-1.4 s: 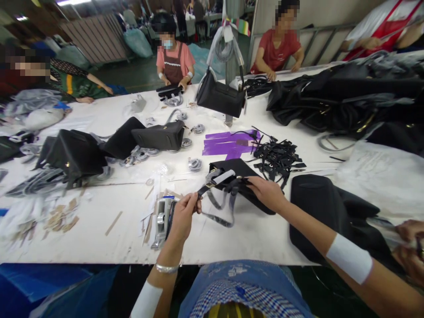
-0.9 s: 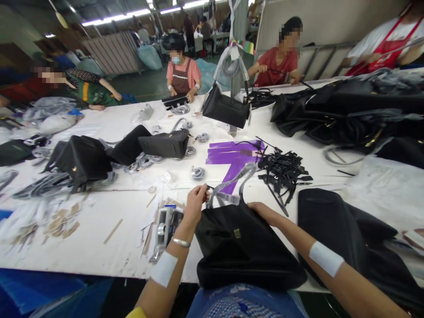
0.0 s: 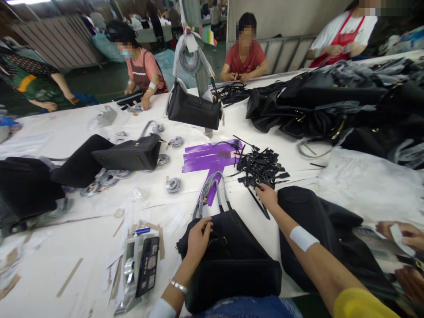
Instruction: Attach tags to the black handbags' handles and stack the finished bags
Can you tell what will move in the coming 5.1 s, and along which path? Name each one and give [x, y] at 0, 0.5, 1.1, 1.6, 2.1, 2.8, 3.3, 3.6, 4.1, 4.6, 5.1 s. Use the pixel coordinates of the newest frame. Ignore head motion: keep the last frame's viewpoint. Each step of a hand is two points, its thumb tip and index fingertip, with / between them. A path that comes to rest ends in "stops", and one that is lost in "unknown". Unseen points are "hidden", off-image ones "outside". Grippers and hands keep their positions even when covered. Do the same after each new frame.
black leather strap tag: [259, 201] [246, 202] [241, 207] [238, 212] [227, 213] [229, 211] [228, 208] [226, 208] [229, 210] stops
left hand: [211, 224]/[212, 219] [229, 202]/[231, 202] [230, 210]/[232, 211] [217, 214]/[218, 213] [227, 213]/[227, 214] [224, 210]/[227, 209] [226, 210]/[227, 207] [226, 210]/[224, 209] [221, 209]/[224, 209] [224, 213]/[225, 207] [226, 214]/[226, 211]
right hand: [257, 188]/[257, 188] [255, 211]/[253, 212] [242, 209]/[238, 208] [248, 214]/[246, 211] [230, 215]/[228, 213] [235, 213]/[233, 209] [231, 209]/[231, 207] [228, 213]/[225, 209] [231, 212]/[227, 208] [231, 215]/[225, 211] [231, 214]/[226, 213]

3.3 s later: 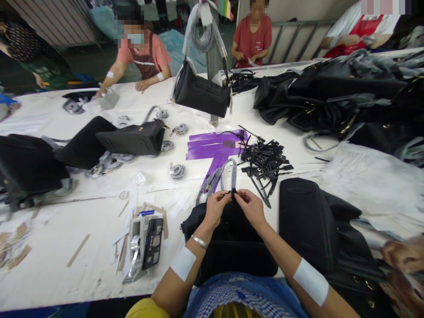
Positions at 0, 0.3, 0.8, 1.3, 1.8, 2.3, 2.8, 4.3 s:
black leather strap tag: [233, 193] [231, 193] [233, 196] [233, 197] [233, 198] [233, 198] [235, 197] [240, 219]
left hand: [232, 195]/[232, 193] [232, 195]/[229, 194] [226, 194]/[228, 194] [229, 198]/[230, 193] [231, 199]/[231, 196] [233, 200]/[229, 197] [231, 199]/[231, 196] [235, 228]/[240, 225]
right hand: [236, 195]/[236, 193] [233, 198]/[230, 194] [236, 198]/[232, 193] [236, 200]/[230, 196] [236, 199]/[230, 198] [234, 199]/[229, 199] [235, 199]/[234, 191] [238, 210]/[235, 212]

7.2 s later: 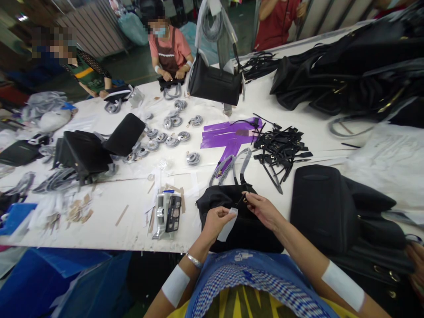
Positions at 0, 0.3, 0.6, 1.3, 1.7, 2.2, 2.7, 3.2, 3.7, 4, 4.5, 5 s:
black leather strap tag: [243, 200] [242, 200] [241, 200] [241, 200] [240, 201] [238, 202] [240, 196] [240, 190] [240, 187] [241, 185] [240, 188] [240, 191]
white wrapping paper strip: [227, 225] [227, 225] [228, 224] [227, 222] [229, 223] [230, 223] [232, 216] [234, 207] [234, 203] [235, 198] [239, 192] [239, 194]
left hand: [236, 214]/[234, 215] [236, 214]/[234, 214] [237, 214]/[235, 213] [232, 209]/[233, 208] [236, 208]/[236, 207] [238, 207]/[237, 205] [239, 199]/[239, 201] [240, 190]/[240, 193] [241, 185]/[239, 186] [237, 180]/[238, 182] [238, 193]/[238, 192] [236, 194]/[238, 195]
right hand: [247, 194]/[243, 193] [245, 195]/[241, 193] [244, 194]/[241, 192] [243, 196]/[240, 196] [241, 198]/[239, 199] [239, 200]/[235, 199] [242, 191]/[238, 192] [242, 188]/[239, 193] [242, 189]/[239, 190] [239, 192]/[239, 193] stops

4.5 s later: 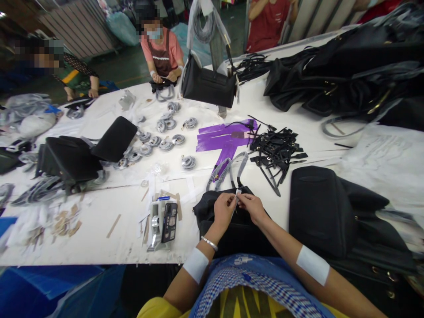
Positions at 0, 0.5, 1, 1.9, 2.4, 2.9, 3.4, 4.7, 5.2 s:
white wrapping paper strip: [237, 197] [237, 200] [235, 201] [234, 202] [232, 202] [234, 202] [234, 207] [233, 212] [231, 211]
left hand: [236, 198]/[236, 197] [234, 200]/[236, 201] [236, 202]/[237, 203] [234, 205]/[237, 202] [232, 204]/[235, 203] [232, 205]/[234, 206] [235, 207]/[238, 208] [235, 202]/[235, 211] [234, 203]/[234, 209]
right hand: [237, 194]/[237, 198] [238, 197]/[236, 201] [234, 198]/[239, 206] [140, 259]/[144, 258] [149, 267]/[151, 267] [191, 232]/[195, 236] [235, 203]/[241, 210] [233, 200]/[231, 199] [233, 209]/[233, 202]

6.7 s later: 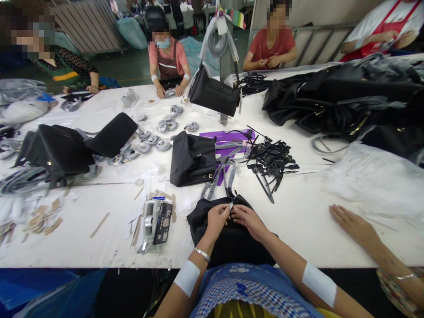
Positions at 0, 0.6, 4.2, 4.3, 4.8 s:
black handbag with wrapped handles: hidden hidden [359, 47] [370, 37] [268, 159]
right hand: [234, 209]/[232, 208] [233, 206]/[232, 210] outside outside [316, 129]/[314, 130]

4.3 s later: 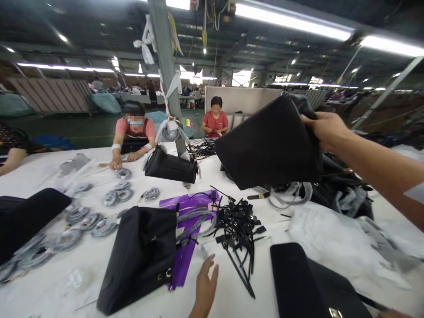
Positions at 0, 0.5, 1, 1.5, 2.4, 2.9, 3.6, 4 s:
black handbag with wrapped handles: [270, 145] [225, 275] outside [220, 304] outside outside outside outside
left hand: [219, 267]/[218, 256] outside outside outside outside outside outside outside
right hand: [300, 115]/[296, 120] [261, 230]/[260, 229] [254, 309]/[249, 286] outside outside outside outside outside

